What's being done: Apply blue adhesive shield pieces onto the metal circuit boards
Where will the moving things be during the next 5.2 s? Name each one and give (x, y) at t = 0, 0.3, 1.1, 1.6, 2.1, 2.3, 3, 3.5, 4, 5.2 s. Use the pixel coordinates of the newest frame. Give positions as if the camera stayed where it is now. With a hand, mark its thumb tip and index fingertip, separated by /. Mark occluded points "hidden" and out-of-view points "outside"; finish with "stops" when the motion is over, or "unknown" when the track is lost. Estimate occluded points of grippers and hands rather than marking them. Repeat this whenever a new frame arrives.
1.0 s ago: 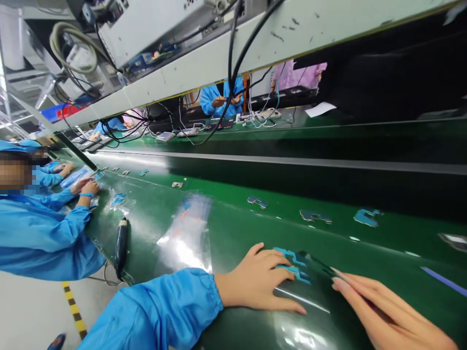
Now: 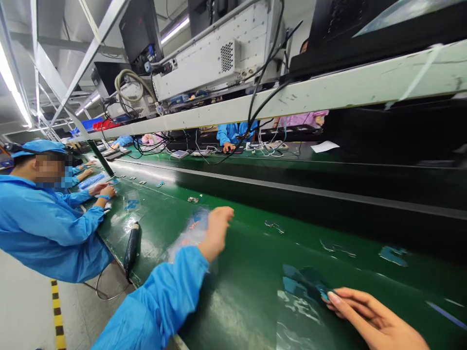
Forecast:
metal circuit board: (193, 199) (208, 212) (293, 282) (304, 291) (313, 309) (313, 310) (312, 312) stops
blue adhesive shield piece: hidden (311, 280) (327, 270) (332, 283) (319, 301) (318, 303) stops
left hand: (232, 213)/(231, 212) (200, 193)/(194, 193) (318, 305)/(294, 271) (313, 304)/(296, 281) (312, 316)/(304, 290) (314, 318)/(304, 291) (316, 320)/(306, 293) (314, 320)/(305, 293) (314, 317)/(309, 296) (315, 320)/(309, 296)

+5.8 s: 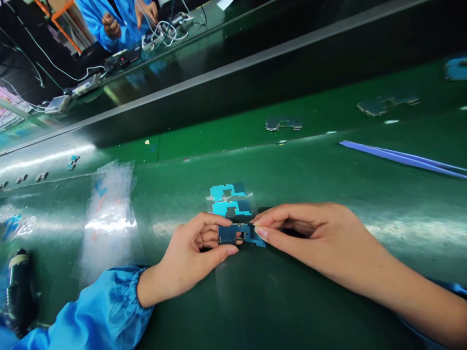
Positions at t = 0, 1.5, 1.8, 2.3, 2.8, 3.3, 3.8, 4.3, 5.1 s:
metal circuit board: (238, 234) (235, 228) (234, 227) (234, 230) (233, 236) (223, 233) (221, 125) (298, 114) (298, 114)
blue adhesive shield piece: (240, 233) (235, 227) (234, 226) (234, 229) (234, 234) (222, 231) (221, 125) (299, 112) (299, 112)
clear backing sheet with blue pieces: (240, 262) (240, 262) (240, 262) (240, 262) (240, 262) (240, 262) (240, 262) (240, 264) (220, 261)
left hand: (240, 252)/(230, 227) (238, 254)/(226, 225) (239, 255)/(224, 225) (237, 256)/(226, 228) (231, 247)/(219, 235) (213, 241)/(212, 225) (235, 113)/(223, 111) (233, 237)/(222, 191) (226, 225)/(217, 225)
right hand: (255, 227)/(253, 233) (252, 227)/(240, 228) (250, 231)/(239, 234) (236, 234)/(243, 235) (232, 235)/(238, 239) (231, 238)/(228, 222) (300, 163)/(275, 174) (237, 225)/(227, 184) (239, 233)/(242, 227)

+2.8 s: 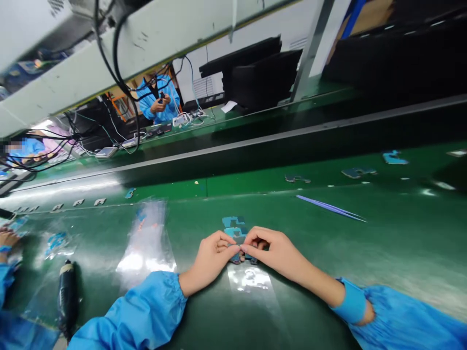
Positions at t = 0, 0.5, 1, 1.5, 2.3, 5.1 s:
metal circuit board: (242, 253) (234, 254) (233, 182) (300, 173) stops
blue adhesive shield piece: (242, 251) (234, 252) (233, 182) (300, 172) stops
blue adhesive shield piece: (235, 232) hidden hidden hidden hidden (275, 197)
clear backing sheet with blue pieces: (249, 279) (249, 279) (249, 279) (249, 281) (234, 281) (253, 259)
left hand: (241, 249)/(233, 247) (232, 239)/(228, 241) (239, 176)/(232, 173) (242, 250)/(234, 219) (237, 238)/(231, 242) (260, 290)/(263, 254)
right hand: (241, 244)/(245, 250) (241, 242)/(238, 238) (271, 204)/(263, 210) (244, 241)/(237, 214) (245, 244)/(247, 240) (289, 211)/(284, 210)

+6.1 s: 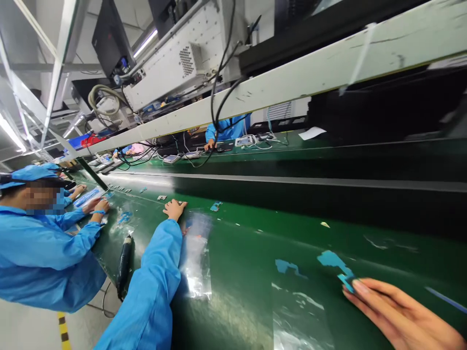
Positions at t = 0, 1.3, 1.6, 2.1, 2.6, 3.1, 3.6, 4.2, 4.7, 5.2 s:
metal circuit board: (182, 203) (368, 321) (363, 319) (357, 321) (361, 324) stops
blue adhesive shield piece: hidden (383, 306) (367, 320) (361, 323) (365, 327) (366, 327) (366, 326) (364, 326) (362, 327) (360, 325)
left hand: (184, 199)/(178, 198) (368, 340)/(352, 306) (356, 337)/(352, 307) (362, 344)/(358, 319) (362, 345)/(359, 318) (363, 345)/(358, 317) (363, 346)/(357, 316) (365, 346)/(354, 317) (367, 348)/(352, 319) (367, 347)/(348, 315)

